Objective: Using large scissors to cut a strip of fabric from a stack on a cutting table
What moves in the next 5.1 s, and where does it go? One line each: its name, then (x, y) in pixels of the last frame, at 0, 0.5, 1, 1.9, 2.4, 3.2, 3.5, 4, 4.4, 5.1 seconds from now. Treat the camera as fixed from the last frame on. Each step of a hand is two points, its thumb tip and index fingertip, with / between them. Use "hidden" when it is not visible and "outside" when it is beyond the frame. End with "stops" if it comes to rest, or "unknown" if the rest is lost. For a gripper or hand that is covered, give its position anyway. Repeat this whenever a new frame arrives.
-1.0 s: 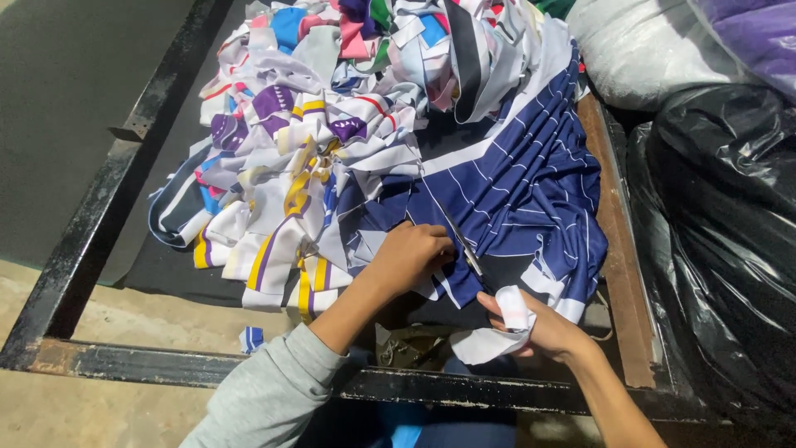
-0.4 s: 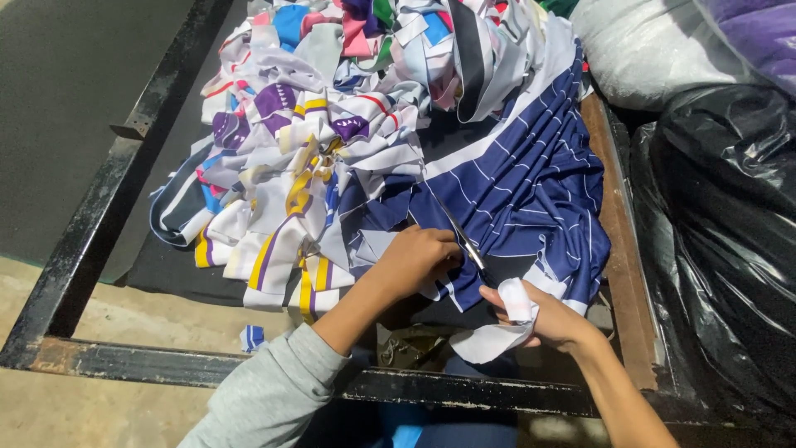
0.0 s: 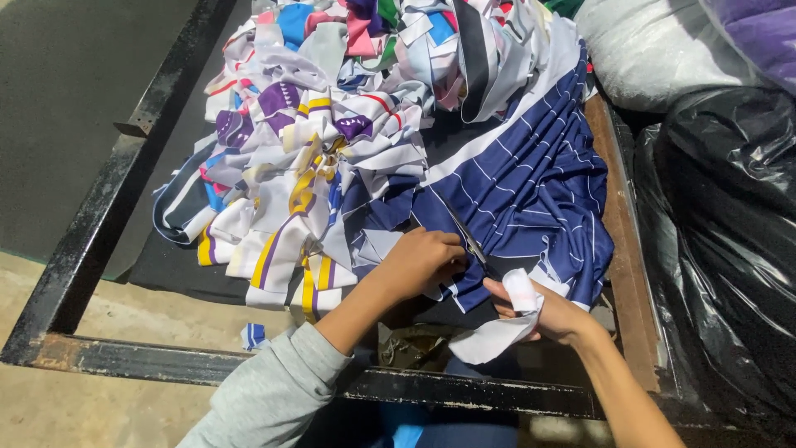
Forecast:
left hand: (459, 270)/(456, 266) (430, 227)/(427, 226) (430, 221)/(429, 224) (431, 223)/(431, 224) (436, 222)/(433, 224) (441, 231)/(436, 223) (441, 223)/(443, 222) (436, 231)/(432, 222) (433, 232)/(432, 222) (432, 241)/(443, 228)
right hand: (489, 285)/(501, 305) (500, 281)/(518, 305) (498, 272)/(524, 304) (490, 259)/(513, 294) (484, 259)/(507, 287) (492, 268)/(509, 288) (495, 274)/(520, 288) (512, 286)/(545, 306) (515, 283)/(548, 301) (512, 279)/(534, 293)

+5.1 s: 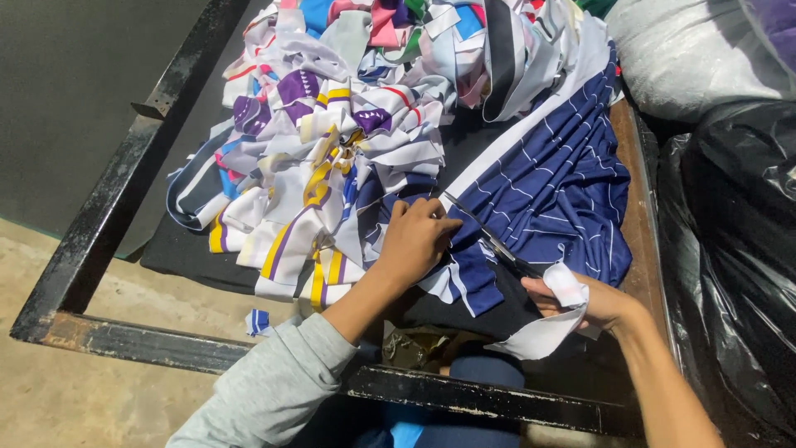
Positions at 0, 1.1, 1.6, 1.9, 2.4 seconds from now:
large scissors with white cloth on the handle: (504, 251) (496, 242) (491, 238) (491, 239) (480, 233)
right hand: (524, 284)/(546, 300) (511, 273)/(547, 292) (503, 267)/(542, 285) (498, 261)/(533, 280) (479, 268)/(508, 296)

